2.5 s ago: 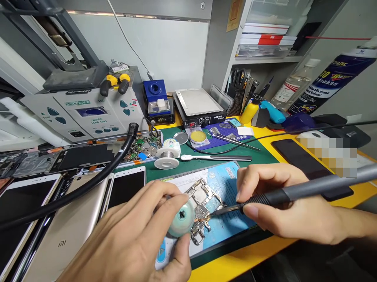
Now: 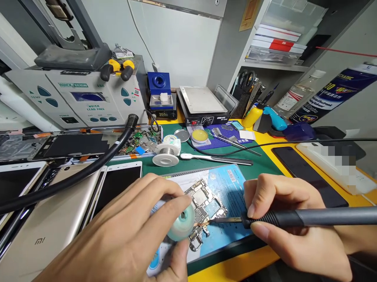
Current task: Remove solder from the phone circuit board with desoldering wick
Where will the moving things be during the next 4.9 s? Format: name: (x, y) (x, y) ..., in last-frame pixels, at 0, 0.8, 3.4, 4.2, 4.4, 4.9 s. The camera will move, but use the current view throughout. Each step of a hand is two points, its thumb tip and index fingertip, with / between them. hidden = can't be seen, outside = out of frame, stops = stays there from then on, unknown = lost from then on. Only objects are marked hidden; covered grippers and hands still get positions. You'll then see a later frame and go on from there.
gray soldering iron: (297, 218) (300, 224) (313, 222) (312, 239) stops
left hand: (166, 223)/(194, 207) (171, 227)/(195, 200) (177, 222)/(198, 200) (172, 222)/(195, 200) (173, 221)/(196, 199) (169, 226)/(196, 202)
right hand: (250, 220)/(264, 226) (249, 225)/(262, 226) (258, 216)/(277, 226) (254, 221)/(272, 237) stops

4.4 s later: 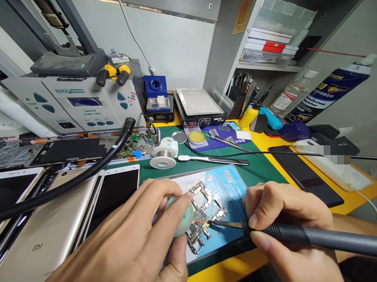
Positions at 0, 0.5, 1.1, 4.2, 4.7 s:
gray soldering iron: (302, 235) (300, 235) (298, 238) (301, 218) (296, 219)
left hand: (170, 223)/(192, 200) (167, 228)/(192, 203) (180, 230)/(192, 201) unknown
right hand: (250, 222)/(268, 238) (248, 222)/(265, 237) (246, 223)/(263, 238) (247, 221)/(263, 226) (244, 223)/(259, 228)

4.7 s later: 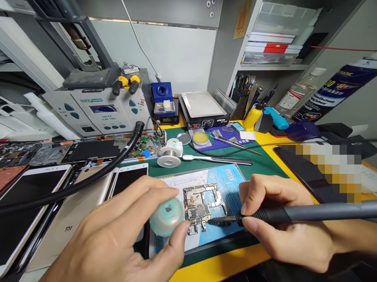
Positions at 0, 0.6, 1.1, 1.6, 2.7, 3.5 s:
gray soldering iron: (292, 213) (287, 185) (286, 185) (275, 196) (267, 214) (268, 212)
green desoldering wick spool: hidden (177, 227) (165, 209) (162, 217) (166, 218) (170, 218)
right hand: (243, 217)/(255, 220) (241, 182)/(257, 187) (224, 173)/(229, 175) (235, 200)/(240, 200) (230, 216)/(226, 216) (230, 214)/(226, 215)

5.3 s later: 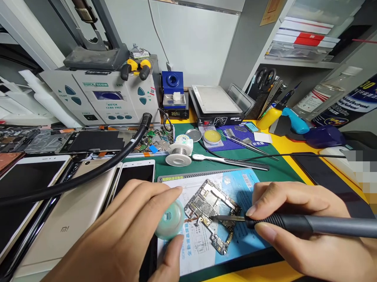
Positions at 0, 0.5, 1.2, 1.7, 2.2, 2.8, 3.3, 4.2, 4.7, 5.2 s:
gray soldering iron: (303, 224) (306, 219) (309, 231) (305, 235) (306, 239) (306, 239) (308, 238) (307, 232) (306, 229) (306, 229)
green desoldering wick spool: (169, 220) (174, 216) (182, 209) (183, 210) stops
right hand: (257, 215)/(255, 222) (254, 215)/(256, 221) (251, 226)/(258, 232) (249, 228)/(256, 234) (234, 239)/(237, 220) (250, 227)/(256, 238) (250, 229)/(257, 237) (249, 222)/(254, 230) (249, 222)/(253, 229) (248, 222)/(249, 226)

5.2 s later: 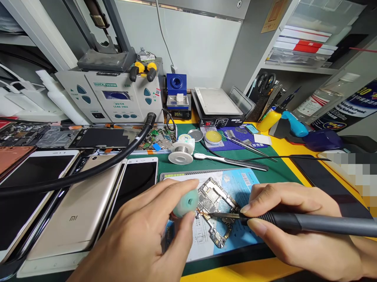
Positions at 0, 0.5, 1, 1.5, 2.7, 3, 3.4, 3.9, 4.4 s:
gray soldering iron: (299, 222) (298, 225) (300, 225) (298, 226) (299, 215) (299, 222) (299, 230) stops
left hand: (188, 209)/(197, 183) (187, 209)/(198, 183) (188, 209)/(198, 184) (191, 208)/(200, 182) (180, 209)/(194, 185) (180, 211)/(196, 187) (190, 202)/(191, 179) (184, 211)/(198, 189) (185, 212)/(198, 188)
right hand: (246, 217)/(246, 219) (245, 219)/(246, 222) (246, 219)/(247, 222) (245, 218)/(247, 223) (249, 210)/(251, 214) (246, 216)/(249, 222) (246, 224)/(248, 226) stops

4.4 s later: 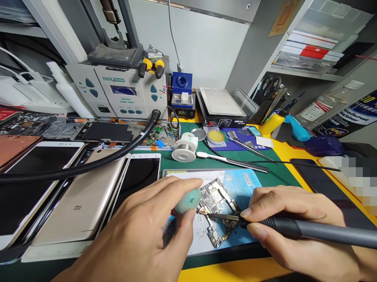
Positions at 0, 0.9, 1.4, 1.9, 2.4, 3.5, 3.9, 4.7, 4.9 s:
gray soldering iron: (299, 228) (302, 216) (311, 219) (322, 220) (312, 239) (299, 239) (297, 234) (295, 235) (295, 236)
green desoldering wick spool: (188, 202) (182, 200) (170, 208) (160, 215) (177, 215) (184, 202) (187, 202) (187, 206) (187, 206)
right hand: (246, 221)/(248, 225) (247, 212)/(250, 214) (253, 199)/(255, 201) (263, 202)/(257, 197) (252, 223)/(259, 233) (243, 226)/(244, 226) (243, 218)/(241, 221) (241, 219)/(241, 222) (241, 220)/(241, 224)

